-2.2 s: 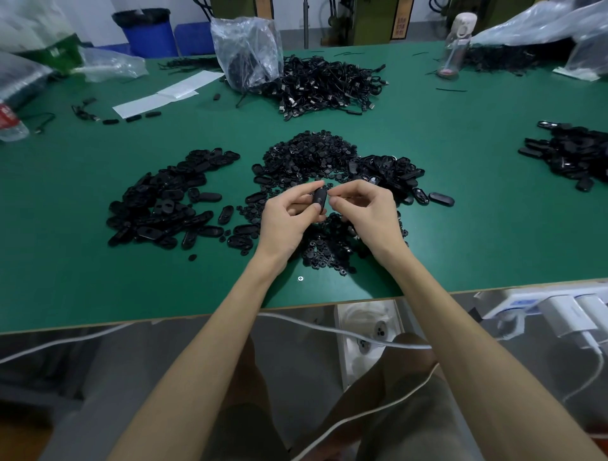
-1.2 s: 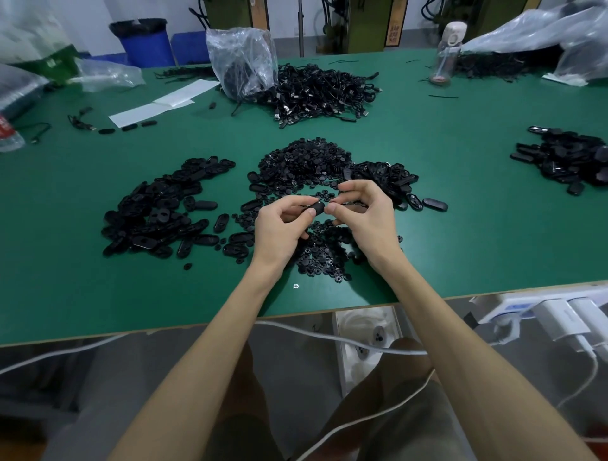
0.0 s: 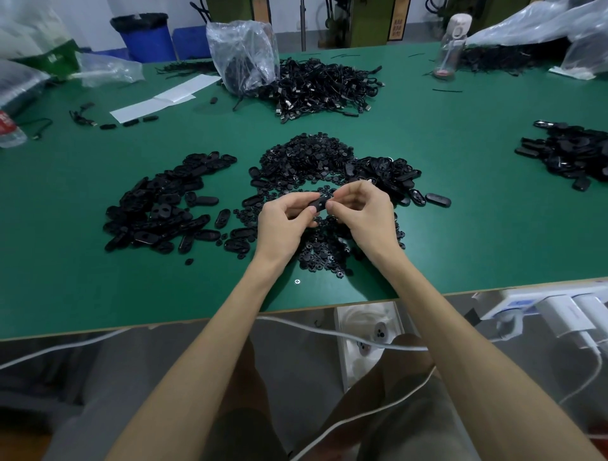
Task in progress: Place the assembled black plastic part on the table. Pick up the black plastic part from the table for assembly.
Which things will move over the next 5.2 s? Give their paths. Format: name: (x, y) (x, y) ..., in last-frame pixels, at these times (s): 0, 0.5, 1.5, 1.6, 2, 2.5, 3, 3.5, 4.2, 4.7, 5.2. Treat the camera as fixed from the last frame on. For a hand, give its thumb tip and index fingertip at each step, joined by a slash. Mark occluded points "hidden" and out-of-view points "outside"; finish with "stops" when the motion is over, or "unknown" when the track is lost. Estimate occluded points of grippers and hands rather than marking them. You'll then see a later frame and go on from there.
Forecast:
black oval plastic part: (320, 203) (321, 205) (318, 205) (318, 205) (309, 211) (312, 206) (358, 178) hidden hidden hidden hidden
black oval plastic part: hidden hidden hidden hidden hidden hidden hidden hidden (212, 202) (303, 193) (309, 199)
left hand: (311, 210)/(316, 194) (316, 210)/(319, 196) (316, 212)/(315, 203) (317, 211)/(315, 204) (314, 216)/(317, 205) (311, 211)/(312, 202) (302, 187)/(308, 179) (207, 217)/(199, 215) (209, 190)/(210, 196) (306, 208)/(300, 190) (305, 207)/(304, 194)
right hand: (328, 205)/(336, 199) (327, 208)/(336, 203) (326, 203)/(323, 201) (326, 204)/(323, 202) (322, 209)/(321, 207) (323, 203)/(322, 203) (365, 181)/(367, 185) (381, 180)/(391, 179) (306, 222)/(310, 220) (326, 196)/(329, 195) (324, 201)/(321, 195)

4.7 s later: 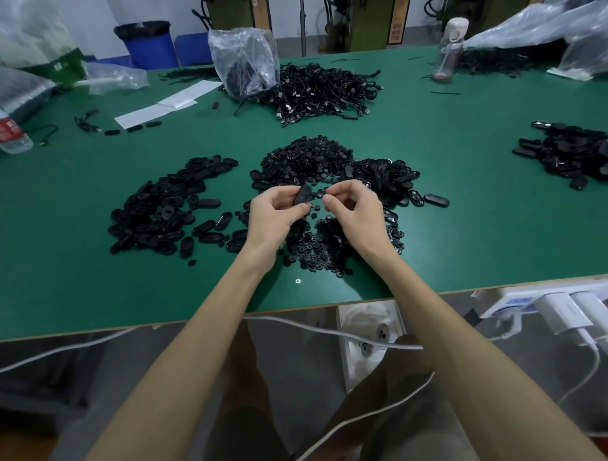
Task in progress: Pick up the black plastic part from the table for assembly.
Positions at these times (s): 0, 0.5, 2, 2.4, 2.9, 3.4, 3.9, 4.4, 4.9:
black oval plastic part: (303, 195) (309, 200) (298, 195) (312, 197) (314, 198) (314, 200) (309, 199) (312, 200) (306, 208)
left hand: (306, 209)/(300, 191) (305, 208)/(304, 196) (303, 200)/(301, 199) (306, 202)/(311, 198) (310, 203)/(312, 205) (314, 206)/(315, 207) (308, 205)/(314, 204) (312, 207)/(313, 208) (310, 213)/(312, 213)
right hand: (326, 197)/(329, 196) (324, 202)/(320, 196) (321, 202)/(324, 199) (323, 203)/(323, 199) (321, 204)/(324, 200) (320, 205)/(323, 202) (321, 204)/(314, 198) (324, 200)/(318, 196) (319, 206)/(316, 202)

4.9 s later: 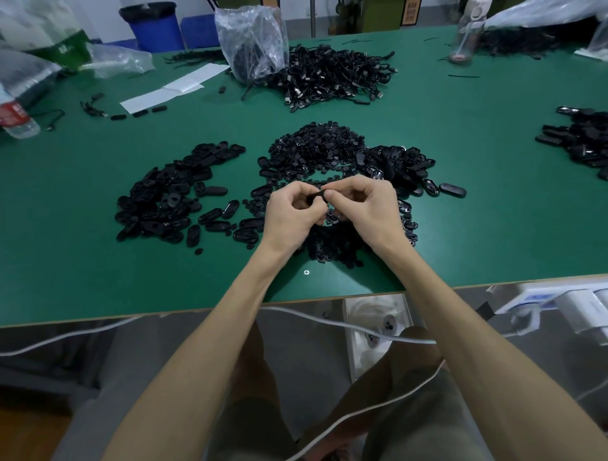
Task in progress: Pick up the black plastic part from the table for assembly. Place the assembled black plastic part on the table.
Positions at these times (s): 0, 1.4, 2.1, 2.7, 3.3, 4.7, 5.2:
black oval plastic part: hidden hidden (238, 188) (235, 193) (297, 184) (316, 189) (311, 188)
left hand: (319, 202)/(322, 202) (240, 200)/(230, 200) (244, 188)/(242, 181) (235, 196)/(235, 187) (300, 182)/(303, 168) (309, 196)/(320, 173) (322, 200)/(307, 181)
right hand: (329, 195)/(326, 191) (364, 176)/(388, 159) (322, 212)/(323, 206) (334, 204)/(329, 193) (340, 196)/(329, 191) (333, 198)/(334, 184) (329, 200)/(330, 188)

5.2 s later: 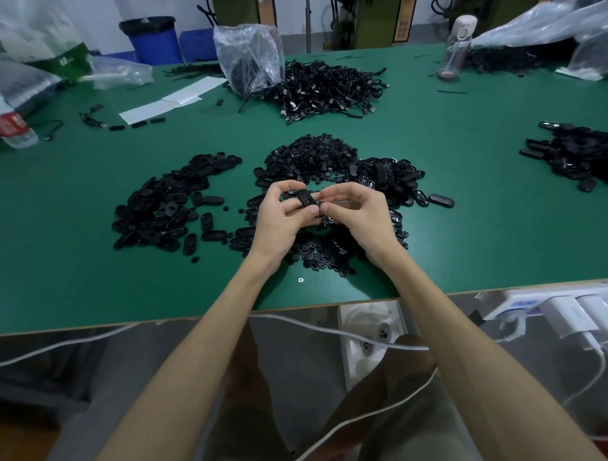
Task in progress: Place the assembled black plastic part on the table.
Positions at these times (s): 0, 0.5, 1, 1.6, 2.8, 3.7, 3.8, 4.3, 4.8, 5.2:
black oval plastic part: (306, 199) (307, 200) (300, 201) (315, 205) (315, 202) (310, 209) (312, 207) (314, 202) (393, 173) hidden
left hand: (316, 210)/(302, 191) (306, 206)/(311, 187) (304, 202)/(303, 189) (309, 202)/(313, 196) (311, 209)/(307, 202) (310, 215)/(315, 206) (309, 214)/(314, 205) (312, 208)/(313, 199) (275, 198)/(287, 188) (181, 216)/(177, 203)
right hand: (323, 210)/(324, 198) (322, 209)/(325, 197) (322, 207)/(329, 188) (324, 207)/(332, 192) (319, 206)/(319, 201) (319, 214)/(322, 212) (321, 212)/(323, 209) (322, 205)/(324, 202) (394, 185)/(396, 185) (377, 187)/(398, 175)

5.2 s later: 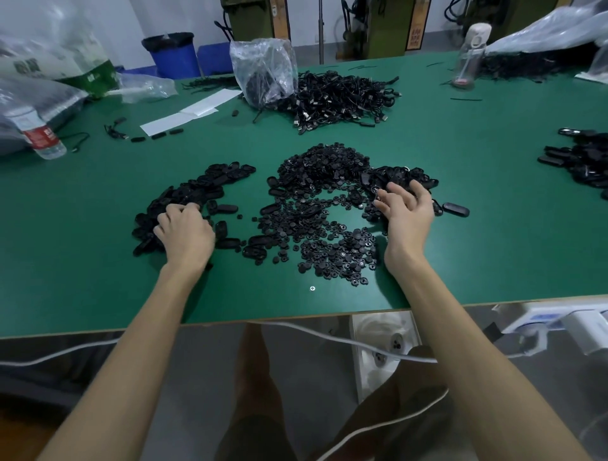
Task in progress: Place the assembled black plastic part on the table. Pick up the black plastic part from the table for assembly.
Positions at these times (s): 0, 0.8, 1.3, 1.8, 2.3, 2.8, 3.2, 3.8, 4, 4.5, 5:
black oval plastic part: hidden (245, 204) (314, 207) (322, 205) (328, 206) (328, 206) (330, 209) (326, 209) (329, 210) (327, 211) (323, 215)
left hand: (197, 224)/(193, 211) (244, 206)/(243, 196) (313, 209)/(314, 202) (317, 209)/(319, 200) (319, 214)/(319, 200) (319, 209)/(323, 200) (323, 210)/(329, 203) (322, 211)/(322, 205) (325, 214)/(325, 208) (329, 215)/(326, 210) (324, 220)/(327, 213)
right hand: (389, 196)/(411, 184) (324, 223)/(328, 213) (335, 209)/(337, 210) (339, 207)/(340, 207) (338, 210)/(335, 207) (339, 209)/(336, 206) (340, 207)/(337, 205) (336, 211)/(331, 203) (339, 210)/(336, 203) (339, 211)/(337, 206) (335, 216)/(333, 211)

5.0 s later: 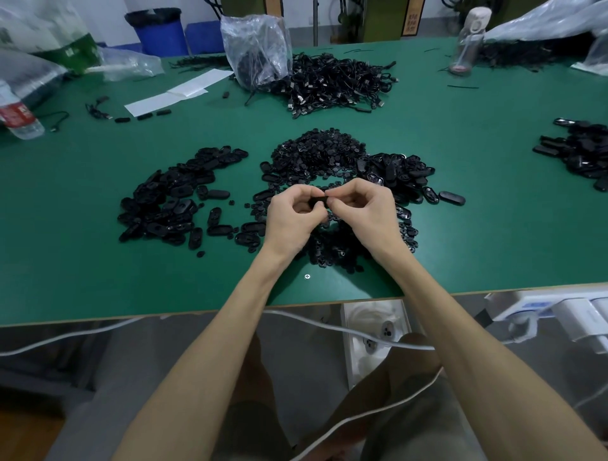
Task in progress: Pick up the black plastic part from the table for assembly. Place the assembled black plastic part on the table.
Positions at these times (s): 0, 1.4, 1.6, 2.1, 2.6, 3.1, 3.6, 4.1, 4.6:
left hand: (319, 207)/(322, 199) (175, 204)/(183, 204) (183, 206)/(181, 209) (193, 206)/(202, 197) (309, 199)/(305, 187) (308, 196)/(309, 186) (308, 207)/(309, 188) (312, 210)/(311, 189) (313, 211)/(313, 185)
right hand: (331, 203)/(329, 198) (396, 179)/(409, 177) (388, 183)/(407, 175) (309, 216)/(316, 204) (313, 217)/(319, 214) (329, 199)/(332, 189) (328, 202)/(325, 192) stops

